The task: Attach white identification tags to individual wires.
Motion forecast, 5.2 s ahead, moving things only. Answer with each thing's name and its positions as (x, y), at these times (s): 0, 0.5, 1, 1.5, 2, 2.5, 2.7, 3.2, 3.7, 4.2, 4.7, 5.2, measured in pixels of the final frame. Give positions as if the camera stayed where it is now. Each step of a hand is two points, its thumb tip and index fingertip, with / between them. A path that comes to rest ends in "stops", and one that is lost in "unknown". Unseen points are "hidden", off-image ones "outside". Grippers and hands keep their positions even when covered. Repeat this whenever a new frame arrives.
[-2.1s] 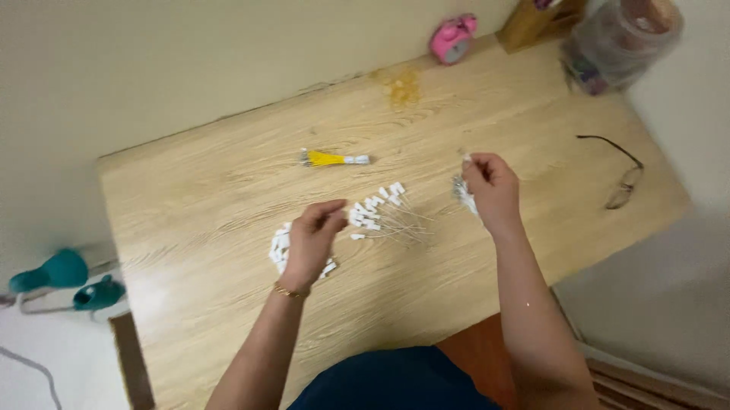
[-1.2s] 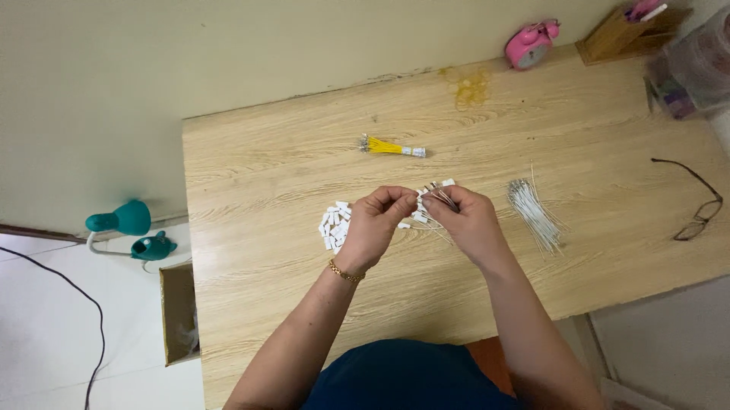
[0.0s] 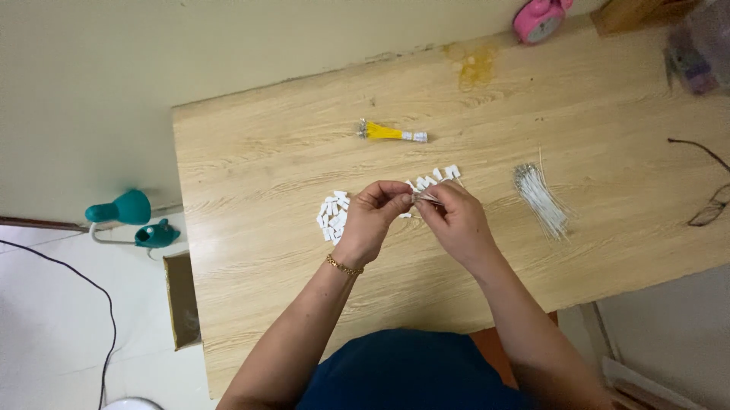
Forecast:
white tag: (412, 197) (422, 209) hidden hidden hidden hidden hidden hidden hidden hidden hidden hidden
white tag: hidden (364, 205) (371, 198) (410, 193) (411, 191) (410, 193) (409, 194) (405, 192) (404, 193) (398, 201) hidden hidden
white tag: hidden hidden hidden hidden hidden hidden hidden hidden hidden hidden (369, 242) (379, 224)
left hand: (406, 197)/(407, 190) (353, 194)/(352, 187) (374, 203)/(370, 196) (403, 197)/(408, 190) (406, 193)/(412, 191) (396, 190)/(404, 185) (393, 188)/(405, 182) (393, 191)/(404, 178) (399, 195)/(410, 182) (392, 204)/(400, 193) (374, 250)/(371, 231) (385, 229)/(379, 221)
right hand: (419, 203)/(422, 199) (432, 209)/(434, 204) (425, 195)/(426, 193) (416, 203)/(416, 203) (420, 198)/(419, 195) (422, 203)/(424, 193) (422, 203)/(425, 195) (424, 201)/(428, 192) (419, 201)/(422, 195) (412, 206)/(416, 203) (434, 193)/(434, 185) (421, 204)/(420, 198)

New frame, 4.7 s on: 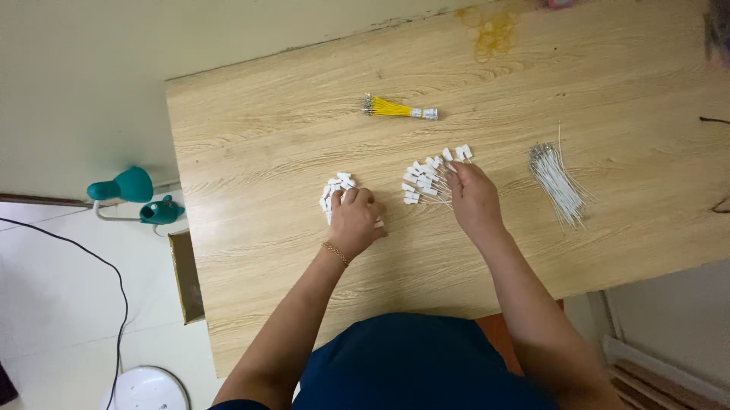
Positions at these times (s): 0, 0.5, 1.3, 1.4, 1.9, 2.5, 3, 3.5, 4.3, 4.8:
small bunch of white wires: (452, 169) (447, 181) (452, 186) (451, 185) (447, 180) (443, 184) (446, 176) (443, 178) (442, 188) (442, 189)
white tag: (379, 224) (389, 206) (421, 171) (423, 172) (423, 176) (430, 192) hidden hidden hidden hidden
left hand: (384, 232)/(380, 213) (395, 212)/(389, 203) (404, 166)/(409, 158) (408, 168)/(413, 160) (411, 174)/(413, 169) (384, 218)/(382, 201) (382, 206)/(378, 202) (410, 172)/(413, 156) (406, 165)/(409, 159) (413, 170)/(412, 164)
right hand: (449, 173)/(448, 165) (435, 186)/(434, 180) (438, 188)/(442, 182) (438, 188)/(442, 182) (435, 186)/(438, 182) (441, 186)/(441, 181) (441, 182)/(442, 179) (440, 182)/(436, 177) (433, 190)/(439, 187) (433, 192)/(440, 188)

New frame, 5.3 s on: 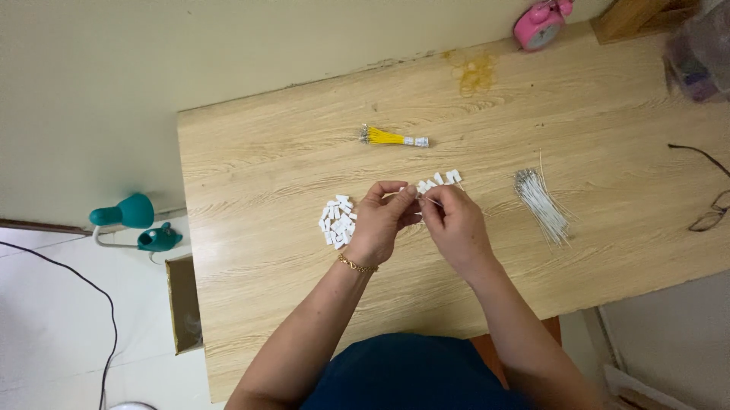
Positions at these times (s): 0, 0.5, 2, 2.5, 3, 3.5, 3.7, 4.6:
white tag: (409, 191) (422, 212) hidden hidden hidden hidden hidden hidden
white tag: hidden hidden (416, 189) (417, 193) (416, 204) (422, 210) hidden hidden
left hand: (408, 189)/(404, 187) (374, 210)/(369, 196) (400, 182)/(410, 182) (404, 186)/(410, 188) (407, 200)/(410, 199) (370, 221)/(362, 213) (366, 220)/(359, 216) (391, 211)/(393, 202)
right hand: (422, 201)/(429, 201) (427, 205)/(427, 202) (430, 202)/(437, 199) (425, 202)/(430, 197) (425, 212)/(430, 210) (436, 211)/(440, 205) (499, 197)/(501, 192) (529, 168)/(535, 172)

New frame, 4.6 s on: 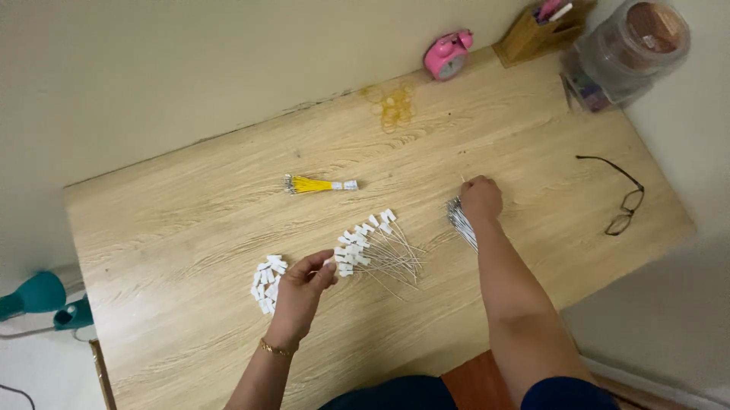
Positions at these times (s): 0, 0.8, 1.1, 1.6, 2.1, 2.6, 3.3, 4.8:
white tag: (331, 261) (351, 261) (354, 268) (357, 270) (361, 244) hidden hidden hidden
thin white wire: (464, 182) (362, 275) (383, 284) (384, 282) hidden hidden hidden hidden
left hand: (332, 267)/(333, 255) (333, 261)/(339, 256) (335, 265)/(343, 260) (341, 264)/(346, 260) (339, 265)/(324, 246) (309, 266)/(303, 254) (307, 262)/(305, 254) (315, 275)/(311, 274)
right hand: (466, 183)/(474, 184) (372, 280)/(372, 274) (370, 287)/(374, 280) (370, 284)/(374, 275) (372, 249)/(377, 246) (466, 182)/(460, 175) (464, 195)/(467, 187) (383, 273)/(384, 271)

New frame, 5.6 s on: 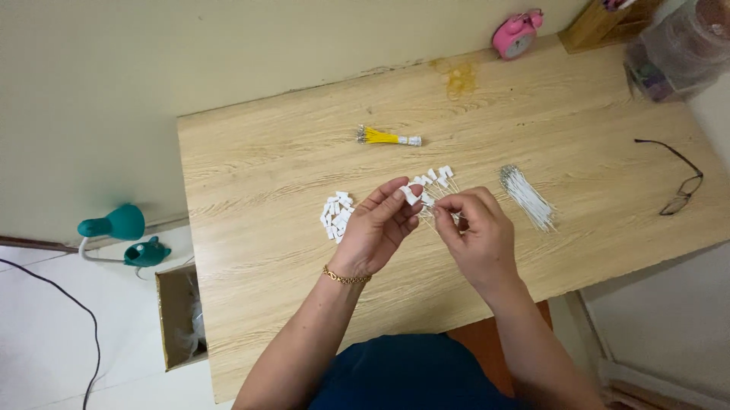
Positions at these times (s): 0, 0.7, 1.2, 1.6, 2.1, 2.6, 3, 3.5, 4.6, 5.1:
thin white wire: (447, 214) (445, 208) (442, 211) (424, 205) hidden hidden hidden hidden hidden hidden
small bunch of white wires: hidden hidden hidden hidden hidden hidden (547, 163) (484, 197) (449, 197) (447, 197)
white tag: hidden hidden hidden hidden hidden hidden hidden hidden (394, 199) (409, 193)
left hand: (396, 193)/(405, 182) (405, 194)/(411, 182) (406, 198)/(411, 187) (398, 202)/(402, 194) (357, 213)/(358, 203) (364, 212)/(360, 205) (368, 219)/(364, 209) (352, 224)/(351, 215) (394, 206)/(391, 198) (399, 196)/(413, 185)
right hand: (436, 211)/(441, 205) (439, 207)/(447, 202) (429, 209)/(435, 204) (418, 201)/(423, 201) (489, 190)/(495, 189) (515, 187)/(518, 188) (548, 165)/(552, 163) (481, 188)/(477, 191) (434, 199)/(431, 198) (434, 200)/(438, 195)

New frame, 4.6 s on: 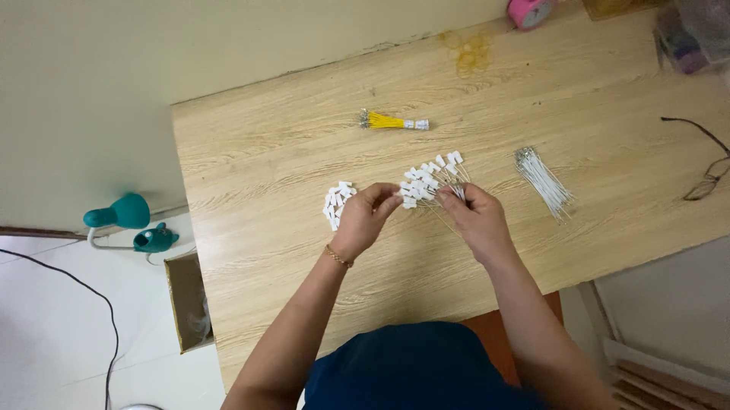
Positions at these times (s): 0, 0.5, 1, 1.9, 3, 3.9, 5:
small bunch of white wires: (459, 192) (456, 196) (452, 198) (450, 200) (428, 202) (446, 184) (461, 195)
white tag: (400, 192) (415, 189) (421, 193) (419, 193) (408, 198) hidden hidden
left hand: (400, 201)/(397, 191) (404, 192)/(419, 180) (407, 193)/(420, 185) (406, 193)/(420, 185) (399, 199)/(408, 193) (345, 190)/(344, 185) (414, 184)/(410, 173)
right hand: (443, 195)/(440, 193) (441, 199)/(446, 193) (441, 204)/(450, 194) (437, 207)/(445, 199) (419, 204)/(423, 199) (434, 184)/(435, 186) (442, 199)/(450, 194)

